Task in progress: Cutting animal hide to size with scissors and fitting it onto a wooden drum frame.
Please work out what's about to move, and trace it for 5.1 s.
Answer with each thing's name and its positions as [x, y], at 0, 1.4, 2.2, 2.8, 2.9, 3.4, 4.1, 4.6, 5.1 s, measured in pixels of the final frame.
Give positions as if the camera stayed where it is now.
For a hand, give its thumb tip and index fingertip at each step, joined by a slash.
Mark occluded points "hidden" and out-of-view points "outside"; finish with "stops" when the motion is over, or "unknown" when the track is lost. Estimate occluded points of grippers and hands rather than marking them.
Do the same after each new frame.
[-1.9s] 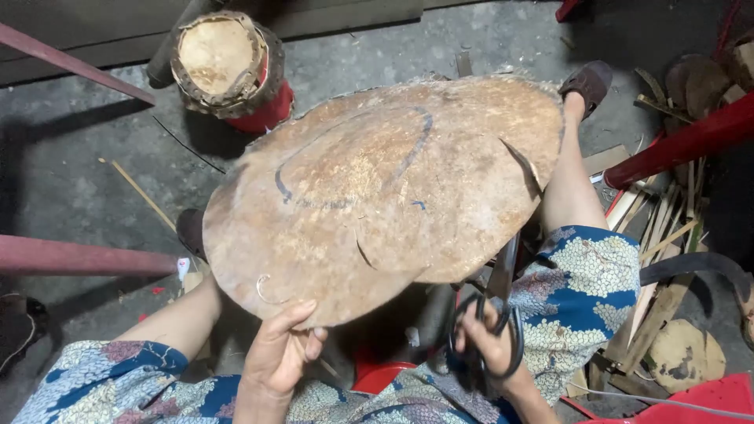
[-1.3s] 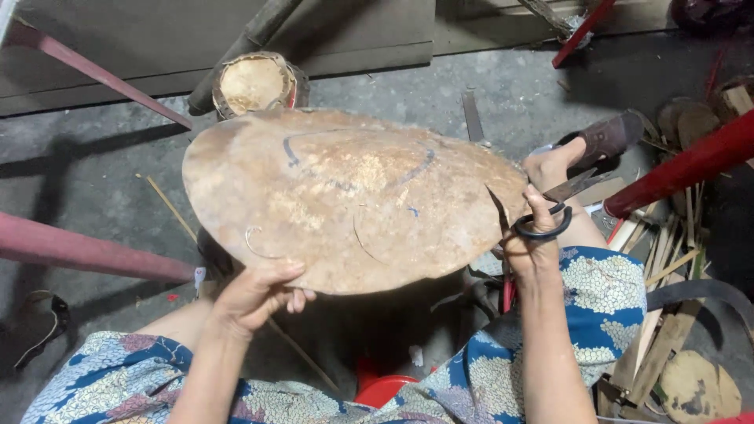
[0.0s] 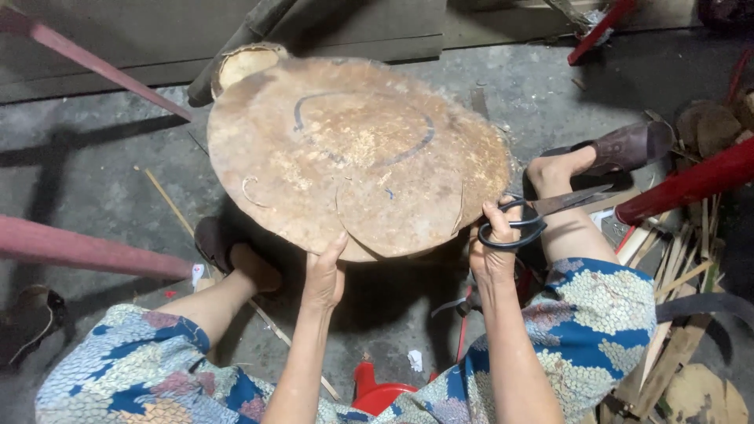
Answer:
large round tan animal hide: [359, 157] [373, 144] [371, 164] [422, 155] [421, 155] [410, 154] [336, 158] [352, 150] [350, 161]
large black-handled scissors: [533, 212] [527, 216] [527, 197] [559, 196] [549, 209] [562, 233] [480, 333] [443, 356] [443, 315]
left hand: [351, 237]/[326, 211] [386, 221]/[355, 208] [387, 225]/[359, 212] [371, 228]/[368, 210] [396, 238]/[403, 225] [389, 244]/[381, 208] [356, 276]/[369, 262] [361, 273]/[365, 249] [368, 280]/[379, 264]
right hand: [486, 203]/[501, 199] [479, 207]/[498, 207] [492, 197]/[502, 193] [512, 194]/[526, 191] [507, 205]/[521, 202] [485, 233]/[508, 194] [473, 364]/[452, 346] [525, 132]/[539, 130] [528, 176]/[481, 196]

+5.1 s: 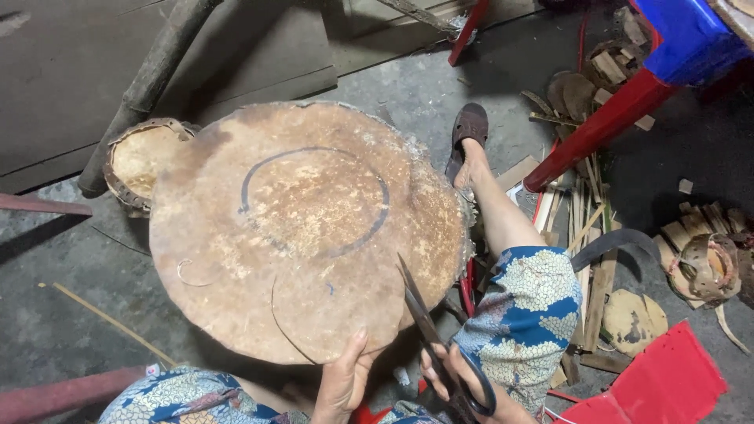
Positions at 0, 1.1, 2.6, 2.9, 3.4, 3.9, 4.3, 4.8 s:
large round tan animal hide: [309, 228] [316, 237] [325, 232] [324, 234] [322, 234] [323, 232] [330, 240] [327, 233]
large black-handled scissors: [436, 342] [437, 327] [433, 329] [430, 332] [428, 336] [436, 339] [430, 333] [428, 329]
left hand: [362, 336]/[365, 315] [378, 348]/[391, 331] [378, 357]/[392, 347] [383, 340]/[407, 340] [380, 332]/[407, 332] [376, 337]/[392, 329] [386, 347]/[398, 344] [388, 344]/[394, 342]
right hand: [468, 201]/[433, 223] [435, 343]/[442, 363] [448, 320]/[439, 365] [442, 324]/[432, 367] [445, 337]/[416, 367] [470, 328]/[427, 377] [449, 327]/[416, 366] [432, 330]/[420, 359]

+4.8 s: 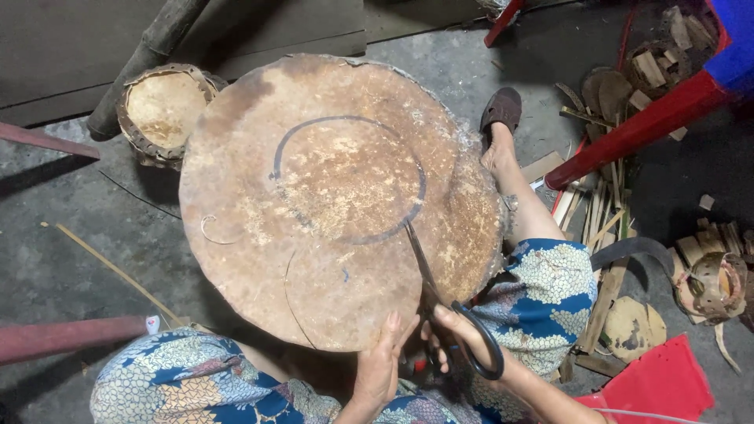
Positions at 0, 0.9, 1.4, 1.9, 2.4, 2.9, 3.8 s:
large black-handled scissors: [436, 306] [445, 321] [444, 311] [446, 318] [450, 302] [444, 287] [453, 294]
left hand: [392, 317]/[396, 317] [394, 320]/[400, 315] [398, 321]/[409, 320] [401, 324]/[407, 318] [401, 324]/[404, 322] [404, 322]/[405, 304] [401, 325]/[402, 309]
right hand: [441, 308]/[424, 335] [463, 325]/[430, 350] [457, 308]/[434, 342] [446, 323]/[450, 358] [463, 301]/[441, 334] [444, 294]/[445, 321] [445, 299]/[452, 331]

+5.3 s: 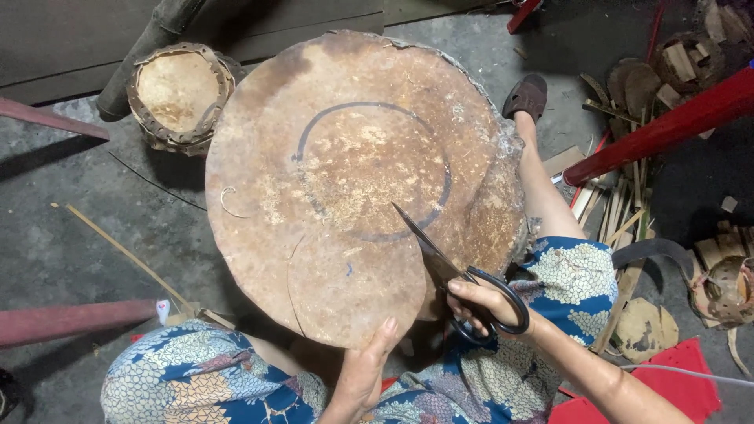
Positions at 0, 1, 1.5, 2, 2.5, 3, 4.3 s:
large round tan animal hide: [363, 186] [360, 185] [362, 184] [370, 185] [374, 187] [375, 184] [378, 197]
large black-handled scissors: [456, 274] [442, 260] [441, 260] [440, 264] [432, 274] [418, 289] [417, 302]
left hand: [391, 326]/[384, 302] [378, 330]/[369, 305] [372, 329]/[367, 307] [359, 330]/[353, 309] [342, 332]/[335, 305] [391, 341]/[398, 324] [368, 308]/[396, 306]
right hand: [451, 283]/[463, 313] [462, 261]/[444, 295] [444, 274]/[454, 293] [439, 281]/[454, 302] [428, 292]/[444, 313] [407, 310]/[408, 321] [439, 309]/[401, 334]

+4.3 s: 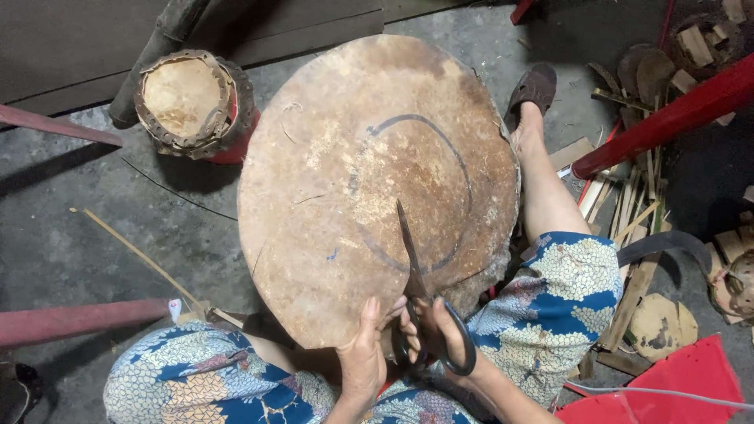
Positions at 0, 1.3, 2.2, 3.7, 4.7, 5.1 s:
large round tan animal hide: [378, 191] [385, 183] [377, 199] [391, 207] [441, 191] [442, 196]
large black-handled scissors: [419, 294] [437, 293] [444, 290] [441, 292] [488, 303] [492, 310]
left hand: [371, 301]/[400, 299] [368, 312]/[345, 281] [376, 319]/[363, 289] [373, 334]/[343, 295] [393, 367]/[349, 298] [390, 367]/[354, 300]
right hand: [440, 301]/[404, 327] [432, 308]/[450, 334] [471, 301]/[435, 328] [528, 95]/[517, 98] [487, 328]/[496, 339] [487, 332]/[499, 343]

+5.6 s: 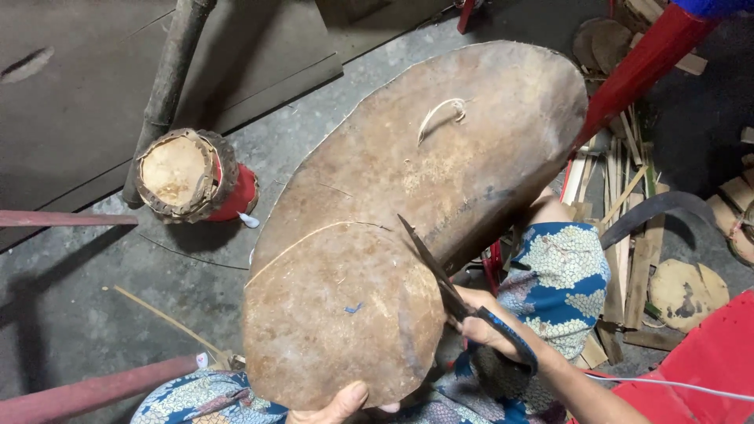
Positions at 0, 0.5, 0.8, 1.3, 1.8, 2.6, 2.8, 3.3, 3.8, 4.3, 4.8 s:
large round tan animal hide: [406, 210] [416, 208] [419, 207] [417, 209] [407, 197] [392, 189] [398, 191] [398, 187] stops
large black-handled scissors: [459, 304] [468, 301] [466, 300] [456, 275] [442, 255] [428, 240] [432, 239] [431, 236] [426, 234] [423, 226] [428, 230]
left hand: [361, 396]/[332, 331] [357, 391]/[322, 321] [348, 387]/[315, 323] [346, 375]/[336, 316] [330, 350]/[324, 299] [316, 344]/[323, 300] [312, 336]/[320, 296] [308, 328]/[320, 295] [319, 333]/[319, 285] [331, 329]/[333, 290] [335, 335]/[332, 289]
right hand: [462, 325]/[443, 312] [466, 326]/[480, 339] [466, 329]/[473, 335] [458, 301]/[417, 278] [435, 276]/[447, 297] [429, 262]/[428, 273] [428, 260]/[443, 275] [428, 259]/[439, 271] [416, 258]/[442, 267] [431, 240]/[412, 258] [425, 255]/[440, 263]

